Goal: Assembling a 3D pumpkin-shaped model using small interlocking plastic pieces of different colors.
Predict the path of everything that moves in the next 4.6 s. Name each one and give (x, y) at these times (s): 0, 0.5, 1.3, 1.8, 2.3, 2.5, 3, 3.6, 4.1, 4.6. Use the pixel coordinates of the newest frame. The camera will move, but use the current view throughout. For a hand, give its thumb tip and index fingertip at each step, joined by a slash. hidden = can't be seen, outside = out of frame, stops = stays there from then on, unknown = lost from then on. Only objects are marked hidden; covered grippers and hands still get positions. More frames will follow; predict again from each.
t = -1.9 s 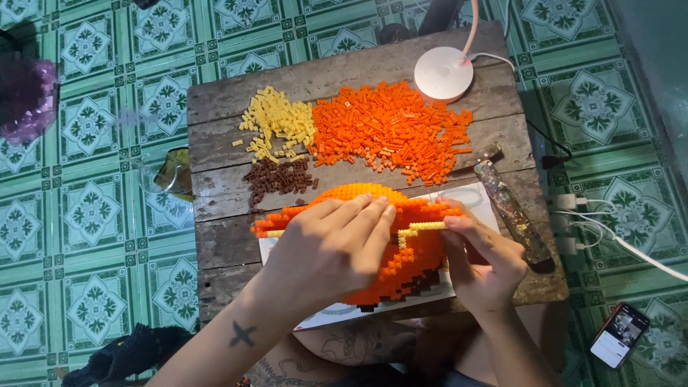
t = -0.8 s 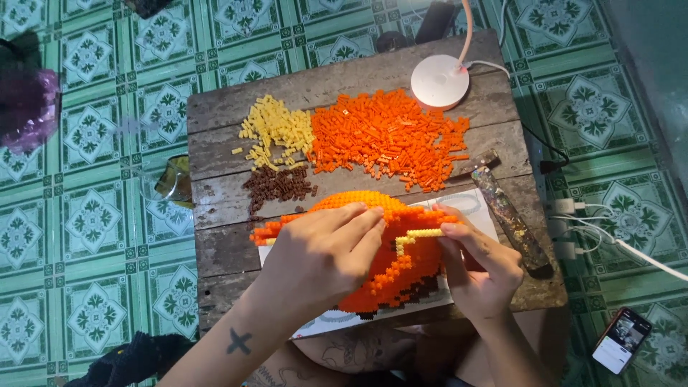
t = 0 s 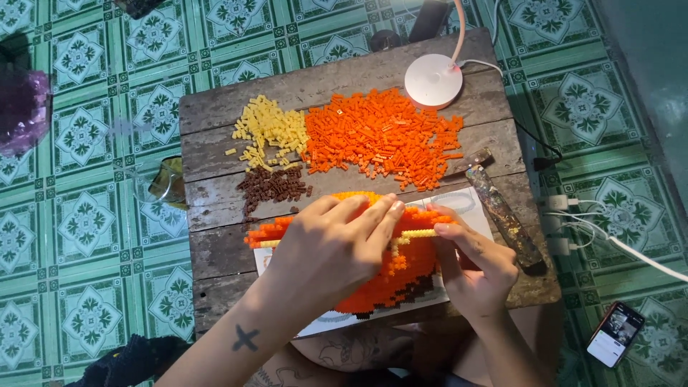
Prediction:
left hand: (390, 232)/(394, 202) (400, 212)/(398, 215) (409, 211)/(398, 206) (402, 208)/(401, 204) (392, 216)/(395, 206) (390, 214)/(393, 208) (425, 209)/(419, 208) (440, 218)/(427, 215) (454, 223)/(438, 221) (450, 226)/(447, 217)
right hand: (433, 240)/(434, 226) (434, 238)/(434, 224) (433, 240)/(435, 224) (435, 240)/(439, 223) (433, 240)/(435, 226) (435, 241)/(436, 224) (438, 233)/(448, 213) (434, 235)/(446, 208) (439, 236)/(441, 219) (436, 237)/(445, 222)

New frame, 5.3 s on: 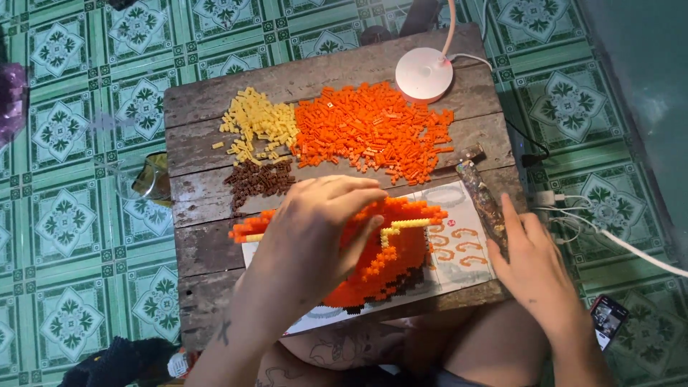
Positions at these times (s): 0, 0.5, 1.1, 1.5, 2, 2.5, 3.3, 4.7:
small hammer with mottled handle: (487, 209) (522, 227) (446, 242) (446, 241) (436, 245) (497, 207) (507, 226) (507, 226)
left hand: (377, 222)/(384, 196) (365, 225)/(371, 205) (368, 220)/(373, 189) (370, 225)/(371, 190) (370, 223)/(373, 190) (366, 225)/(377, 177) (416, 255)/(422, 210) (390, 267)/(384, 231)
right hand: (492, 244)/(506, 197) (534, 278)/(542, 230) (497, 293)/(470, 253) (497, 300)/(469, 257) (489, 302)/(460, 259) (512, 254)/(513, 209) (433, 233)/(448, 182) (420, 227)/(419, 192)

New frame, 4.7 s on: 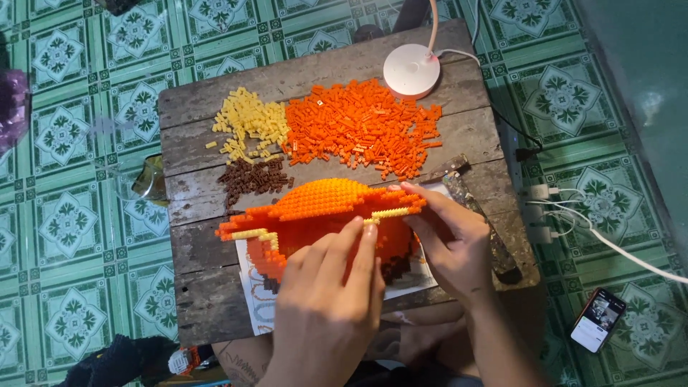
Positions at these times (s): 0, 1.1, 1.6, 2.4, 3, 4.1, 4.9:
left hand: (373, 261)/(366, 225) (368, 221)/(346, 268) (363, 221)/(361, 260) (366, 232)/(364, 242) (368, 244)/(363, 261) (366, 260)/(363, 262) (353, 268)/(355, 268)

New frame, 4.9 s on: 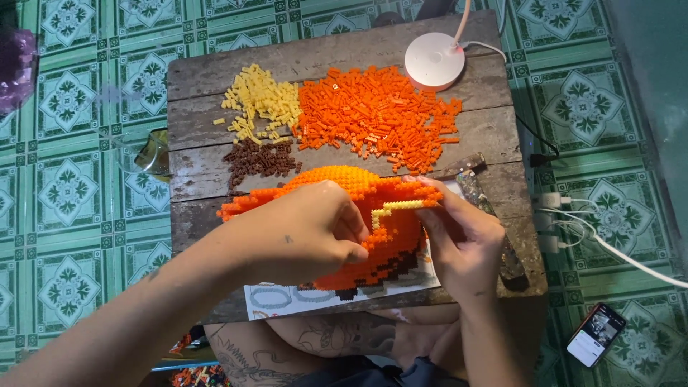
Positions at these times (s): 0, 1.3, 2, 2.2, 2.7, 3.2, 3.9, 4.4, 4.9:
left hand: (353, 259)/(355, 259) (372, 236)/(364, 259) (370, 219)/(365, 250) (371, 218)/(358, 250) (342, 253)/(338, 272) (339, 259)/(336, 275) (331, 261)/(338, 254) (299, 264)/(327, 270) (297, 259)/(336, 264)
right hand: (417, 213)/(423, 178) (408, 215)/(413, 173) (410, 218)/(412, 176) (411, 217)/(413, 176) (414, 214)/(419, 174) (417, 213)/(419, 173) (416, 210)/(423, 172) (419, 205)/(423, 166) (420, 203)/(424, 164)

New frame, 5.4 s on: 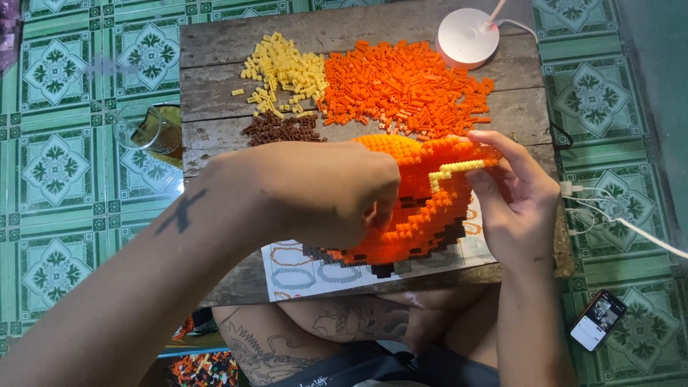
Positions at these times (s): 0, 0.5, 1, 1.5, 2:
left hand: (344, 222)/(365, 244) (343, 222)/(357, 244) (362, 239)/(346, 259) (330, 225)/(360, 242) (332, 223)/(324, 246)

